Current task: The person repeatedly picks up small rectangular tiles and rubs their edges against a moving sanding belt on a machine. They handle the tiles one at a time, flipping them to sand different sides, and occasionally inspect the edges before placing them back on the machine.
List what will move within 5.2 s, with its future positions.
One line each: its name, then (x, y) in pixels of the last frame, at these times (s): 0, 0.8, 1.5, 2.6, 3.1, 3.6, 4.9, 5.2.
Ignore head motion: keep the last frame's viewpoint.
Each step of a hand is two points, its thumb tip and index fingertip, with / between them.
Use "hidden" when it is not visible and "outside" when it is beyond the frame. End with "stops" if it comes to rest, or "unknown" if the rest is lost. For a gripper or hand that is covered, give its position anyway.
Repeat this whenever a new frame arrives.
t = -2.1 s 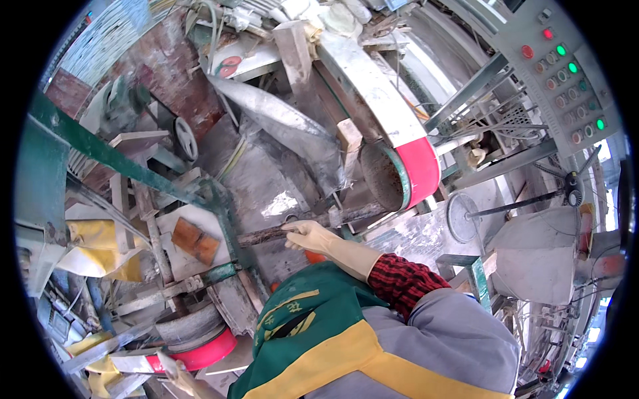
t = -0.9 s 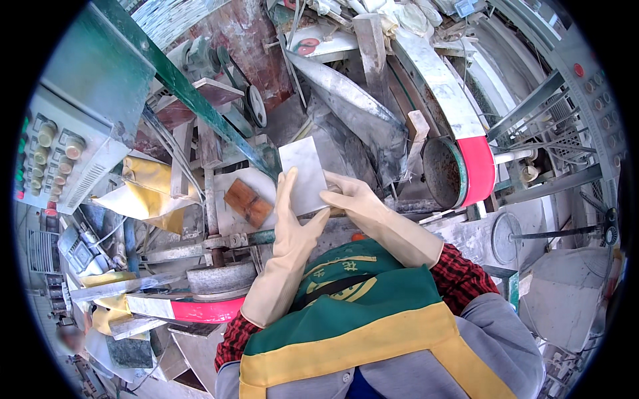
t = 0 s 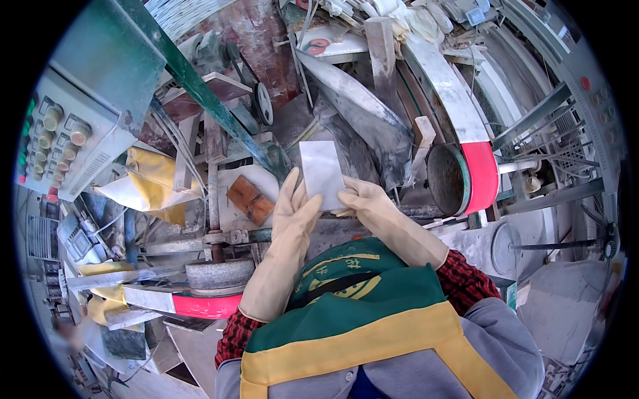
small white marble tile: (323, 175) (308, 184) (463, 151) (473, 140) hidden hidden hidden hidden
small white marble tile: hidden hidden hidden hidden (183, 307) (320, 193) (419, 154) (477, 154)
left hand: (318, 201)/(298, 172) (300, 208)/(295, 185) (192, 283)/(174, 283) (180, 286)/(168, 297) (187, 298)/(179, 302) (306, 201)/(297, 184) (344, 227)/(328, 190) (250, 237)/(240, 227)
right hand: (340, 193)/(327, 180) (326, 211)/(325, 185) (455, 161)/(462, 157) (400, 199)/(398, 191) (364, 204)/(361, 196) (327, 210)/(323, 188) (419, 173)/(420, 163) (470, 162)/(474, 161)

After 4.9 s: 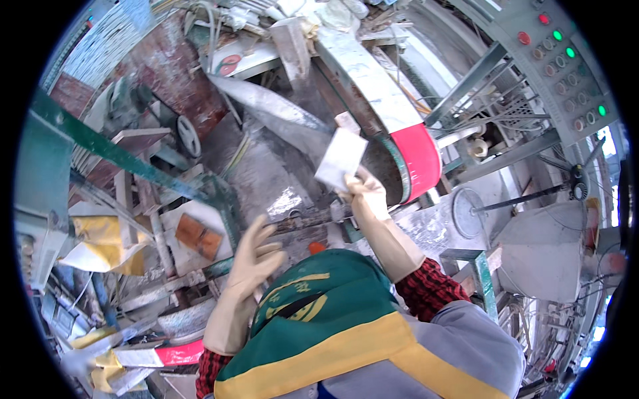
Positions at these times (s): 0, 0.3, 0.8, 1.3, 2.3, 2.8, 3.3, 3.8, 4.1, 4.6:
small white marble tile: (341, 159) (412, 138) (412, 135) (406, 134) hidden hidden hidden hidden hidden hidden
small white marble tile: hidden hidden hidden hidden (168, 352) (232, 227) (257, 226) (249, 226) (259, 226) (268, 233)
left hand: (280, 253)/(258, 218) (201, 278)/(191, 270) (172, 322)/(163, 318) (147, 333)/(138, 349) (175, 342)/(162, 348) (243, 247)/(217, 224) (243, 240)/(257, 245) (244, 247)/(255, 239) (248, 237)/(251, 221) (248, 201)/(263, 189)
right hand: (348, 176)/(348, 165) (405, 148)/(411, 145) (408, 141)/(410, 144) (361, 160)/(360, 149) (285, 239)/(277, 228) (239, 235)/(232, 216) (264, 199)/(262, 195) (265, 238)/(257, 219) (275, 243)/(265, 224) (282, 231)/(285, 177)

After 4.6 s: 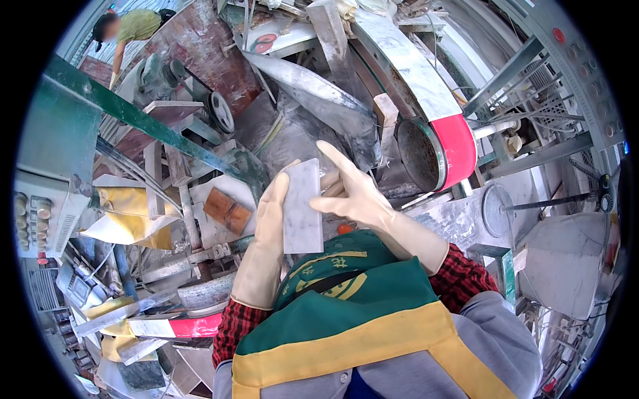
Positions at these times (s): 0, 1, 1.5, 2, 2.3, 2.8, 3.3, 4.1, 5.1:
small white marble tile: (302, 206) (302, 199) (452, 125) (459, 122) hidden hidden hidden hidden hidden
small white marble tile: hidden hidden hidden hidden (171, 325) (180, 327) (220, 274) (290, 187) (404, 137)
left hand: (284, 173)/(299, 163) (289, 198)/(276, 176) (204, 280)/(192, 274) (189, 309)/(185, 317) (182, 316)/(171, 338) (189, 316)/(179, 331) (244, 284)/(209, 275) (282, 202)/(275, 181) (336, 219)/(324, 180)
right hand: (317, 205)/(323, 151) (317, 209)/(312, 179) (446, 134)/(465, 131) (453, 145)/(454, 136) (394, 127)/(391, 121) (334, 204)/(329, 195) (250, 265)/(240, 250) (302, 216)/(310, 164) (402, 151)/(417, 132)

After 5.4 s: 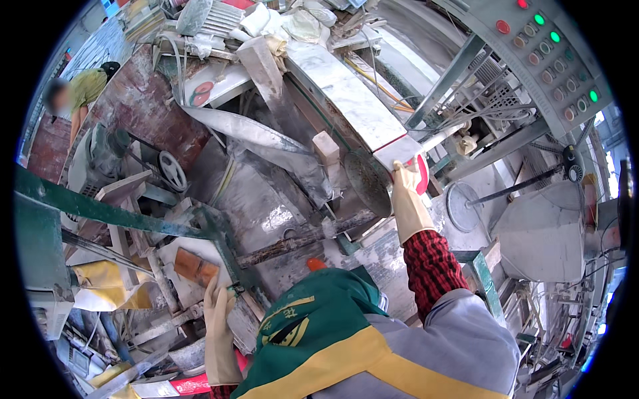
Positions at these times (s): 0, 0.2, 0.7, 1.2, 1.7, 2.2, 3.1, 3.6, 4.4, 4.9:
short dark metal pipe: hidden hidden hidden hidden hidden hidden hidden hidden (109, 391) (102, 368)
left hand: (223, 291)/(216, 280) (219, 304)/(214, 296) (226, 311)/(221, 303) (196, 354)/(189, 348) (203, 353)/(197, 346) (209, 366)/(205, 359) outside outside outside outside
right hand: (393, 161)/(412, 157) (395, 159)/(414, 154) (385, 165)/(392, 157) (185, 311)/(168, 308) unknown

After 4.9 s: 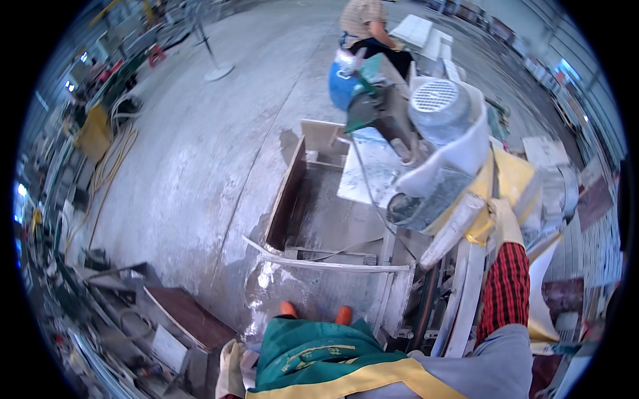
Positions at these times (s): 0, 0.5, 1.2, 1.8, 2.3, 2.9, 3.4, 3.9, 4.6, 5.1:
short dark metal pipe: (494, 185) (526, 180) (192, 140) (226, 101) (270, 71) (309, 49) (327, 63) (359, 12) (396, 9) (425, 9)
left hand: (235, 342)/(234, 339) (191, 301)/(195, 302) (149, 206)/(155, 206) (169, 146)/(170, 152) (216, 92)/(216, 94) (243, 67)/(243, 72) (293, 32)/(291, 35) (307, 16)/(308, 18) (379, 1)/(384, 3) (421, 7)/(422, 9)
right hand: (485, 199)/(488, 204) (501, 191)/(498, 195) (188, 158)/(194, 159) (223, 108)/(230, 112) (280, 116)/(285, 119) (305, 52)/(310, 54) (321, 62)/(321, 65) (354, 12)/(358, 15) (396, 7)/(396, 10) (427, 6)/(429, 9)

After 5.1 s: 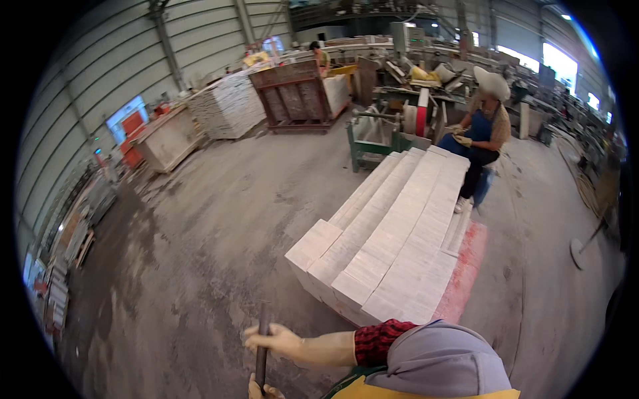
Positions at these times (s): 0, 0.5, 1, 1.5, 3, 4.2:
short dark metal pipe: (263, 347) (222, 273) (209, 201) (242, 148) (350, 78) (398, 56)
left hand: (253, 385)/(258, 377) (213, 292)/(209, 287) (185, 191)/(187, 193) (241, 139)/(246, 138) (330, 85)/(333, 85) (377, 71)/(380, 73)
right hand: (250, 339)/(247, 334) (226, 259)/(223, 258) (233, 197)/(238, 198) (260, 160)/(266, 154) (351, 74)/(350, 77) (401, 48)/(400, 50)

